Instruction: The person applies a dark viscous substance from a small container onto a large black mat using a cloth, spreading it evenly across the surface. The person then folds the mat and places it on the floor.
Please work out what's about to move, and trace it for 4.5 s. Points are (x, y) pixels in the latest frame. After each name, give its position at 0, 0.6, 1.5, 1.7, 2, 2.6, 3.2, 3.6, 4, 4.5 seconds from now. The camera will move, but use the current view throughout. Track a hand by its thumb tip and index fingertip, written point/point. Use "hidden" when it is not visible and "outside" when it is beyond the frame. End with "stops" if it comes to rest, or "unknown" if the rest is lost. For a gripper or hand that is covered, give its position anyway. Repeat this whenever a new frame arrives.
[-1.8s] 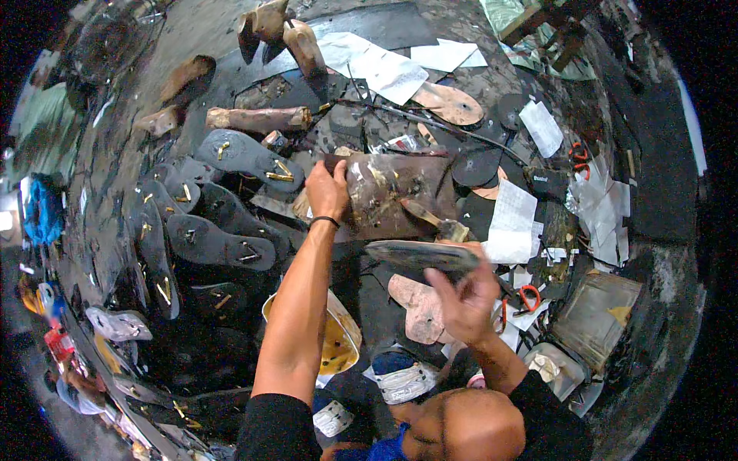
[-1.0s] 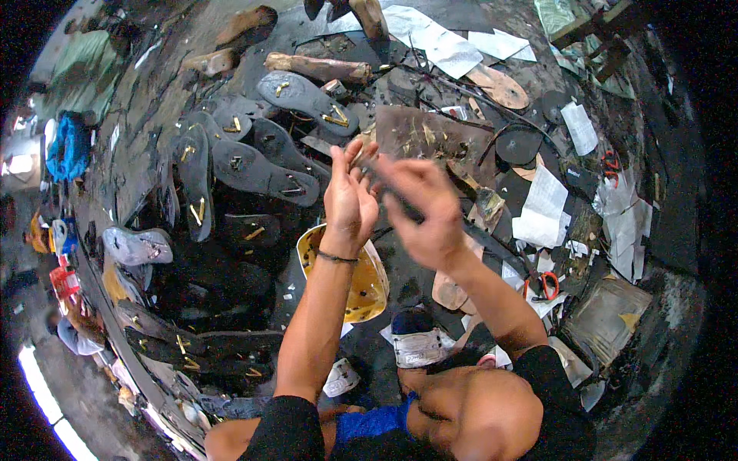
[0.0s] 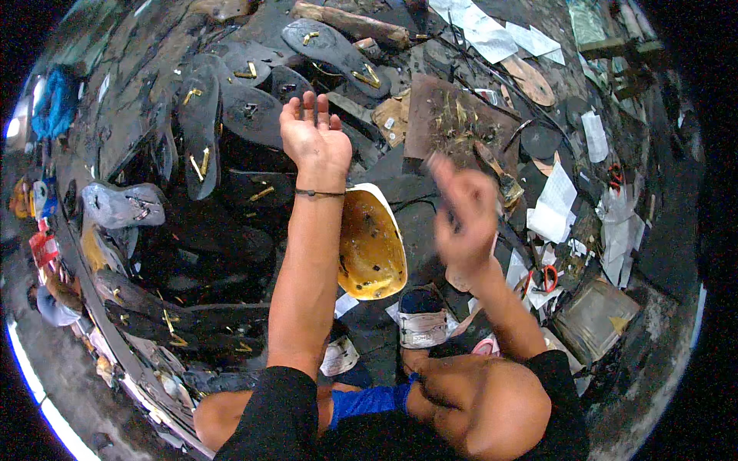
flat dark glue-stained slab: (445, 194) (448, 142) (464, 142) (463, 128) (442, 139) (369, 239) hidden hidden hidden hidden
brown glue-stained sheet: (459, 127) (459, 127) (480, 130) (461, 104) (438, 120) (387, 237) (387, 237) (387, 237) hidden hidden
white tub with yellow glue: (367, 242) (362, 235) (392, 211) (392, 211) (392, 211) hidden hidden hidden hidden hidden
left hand: (290, 102)/(296, 99) (326, 248)/(317, 236) (453, 134)/(435, 126) (437, 122)/(438, 120) (426, 163)/(423, 160) (283, 296)/(259, 267) outside/(152, 454) unknown
right hand: (453, 208)/(441, 167) (484, 119)/(492, 89) (503, 169)/(526, 170) (520, 177)/(532, 179) (465, 221)/(486, 150) (510, 164)/(509, 146) unknown

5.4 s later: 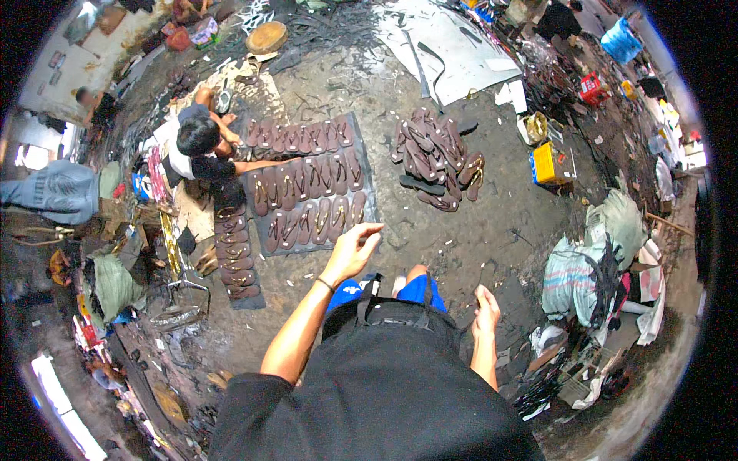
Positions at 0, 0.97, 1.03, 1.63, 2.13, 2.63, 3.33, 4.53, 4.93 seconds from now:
left hand: (377, 239)/(379, 228) (364, 115)/(361, 123) (368, 76)/(365, 84) outside outside outside outside outside outside
right hand: (481, 290)/(482, 287) (548, 51)/(545, 52) (523, 67)/(523, 68) outside outside outside outside outside outside

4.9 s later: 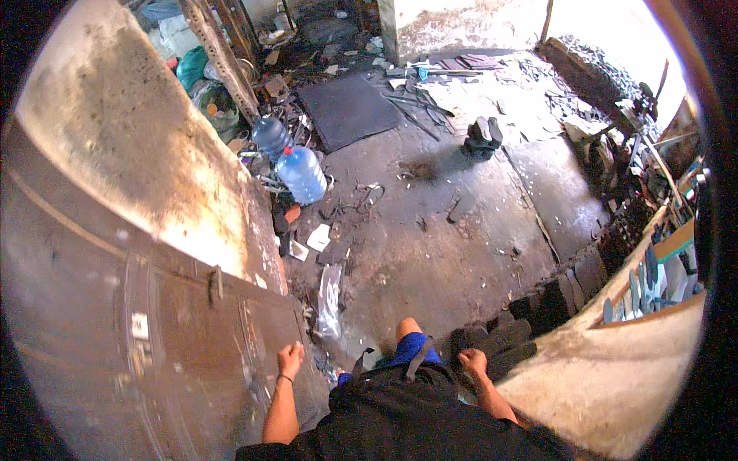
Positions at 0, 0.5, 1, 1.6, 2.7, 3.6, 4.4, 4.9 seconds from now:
large black rubber mat: (348, 111) (348, 111) (348, 111) (358, 119) (366, 127) (368, 132) (368, 132) (354, 137)
left hand: (298, 343)/(303, 350) (331, 280)/(328, 279) (325, 144)/(325, 147) (366, 142)/(364, 149) (390, 130)/(392, 133) (321, 125)/(321, 131) (323, 111)/(323, 113) (332, 125)/(327, 129)
right hand: (459, 356)/(462, 359) (447, 216)/(449, 220) (432, 138)/(434, 143) (395, 117)/(405, 114) (398, 106)/(402, 110) (439, 143)/(443, 147) (335, 139)/(335, 142) (330, 142)/(329, 148)

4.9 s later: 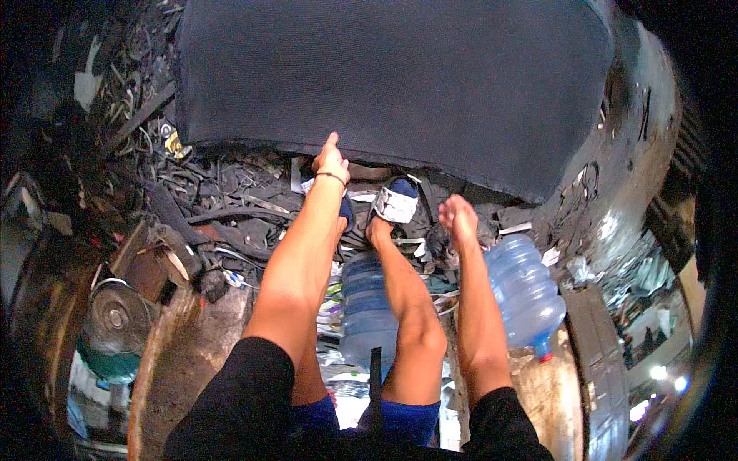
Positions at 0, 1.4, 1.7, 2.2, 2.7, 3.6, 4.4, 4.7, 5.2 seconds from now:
large black rubber mat: (392, 81) (487, 48) (453, 23) (381, 60) (288, 10) stops
dirty brown glue container: (175, 259) (175, 259) (175, 259) (175, 259) (175, 259) (171, 249) (177, 212) (160, 221) (127, 220)
red-handled glue brush: hidden hidden hidden hidden (197, 307) hidden (196, 284) (194, 288) (191, 294)

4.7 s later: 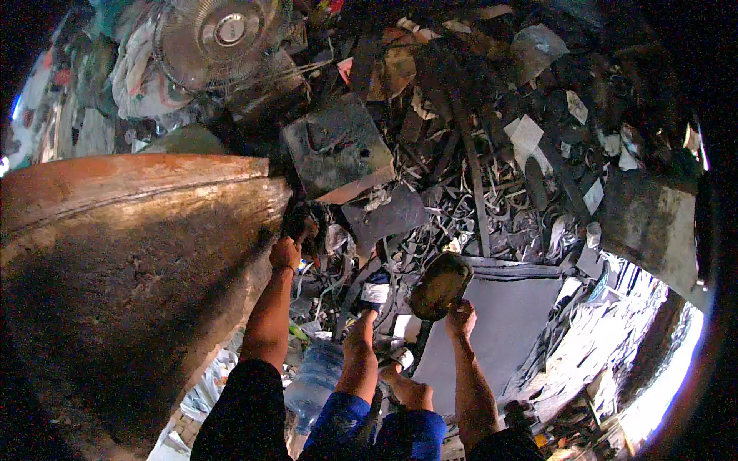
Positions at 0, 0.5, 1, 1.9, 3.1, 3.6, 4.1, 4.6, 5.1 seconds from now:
dirty brown glue container: (441, 286) (448, 244) (451, 197) (475, 184) (468, 219) (469, 216) (462, 216) (468, 219) (466, 223)
square metal glue can with yellow label: (337, 150) (325, 146) (351, 146) (458, 152) (469, 169) (463, 175) stops
left hand: (301, 240)/(291, 237) (274, 142)/(263, 138) (294, 116)/(271, 122) (467, 135)/(461, 129) (489, 189)/(488, 185) (492, 206)/(492, 202) stops
right hand: (453, 306)/(458, 303) (462, 262)/(465, 266) (462, 213)/(468, 212) (477, 183)/(479, 182) (469, 222)/(470, 224) (474, 218)/(476, 218) stops

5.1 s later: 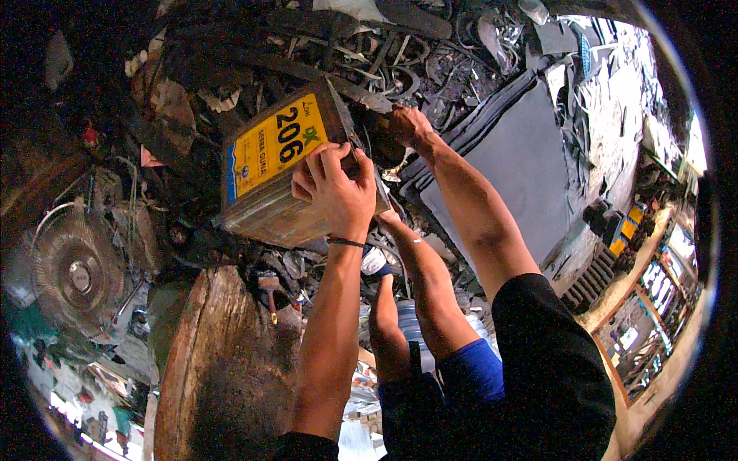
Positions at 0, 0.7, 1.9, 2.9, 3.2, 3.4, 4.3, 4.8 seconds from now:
dirty brown glue container: (381, 138) (337, 145) (491, 249) (534, 234) (532, 235) (532, 235) (533, 233) (543, 227)
square metal glue can with yellow label: (295, 165) (258, 188) (218, 224) (218, 224) (218, 224) hidden hidden hidden
round dark cloth bundle: hidden hidden hidden (461, 306) (461, 306) (456, 303) (528, 277) (532, 269)
curved gray rubber strip: hidden hidden hidden hidden hidden (419, 286) (419, 286) (465, 292)
left hand: (354, 153)/(347, 151) (199, 211)/(189, 210) (384, 253)/(382, 240) (454, 226)/(445, 222) (475, 191)/(472, 189) (495, 179)/(492, 176) (520, 234)/(516, 233) (532, 224)/(528, 220)
right hand: (388, 121)/(393, 119) (370, 137)/(371, 132) (493, 266)/(493, 265) (521, 239)/(516, 239) (486, 267)/(484, 267) (444, 300)/(443, 309) (532, 283)/(527, 281) (453, 305)/(452, 304)

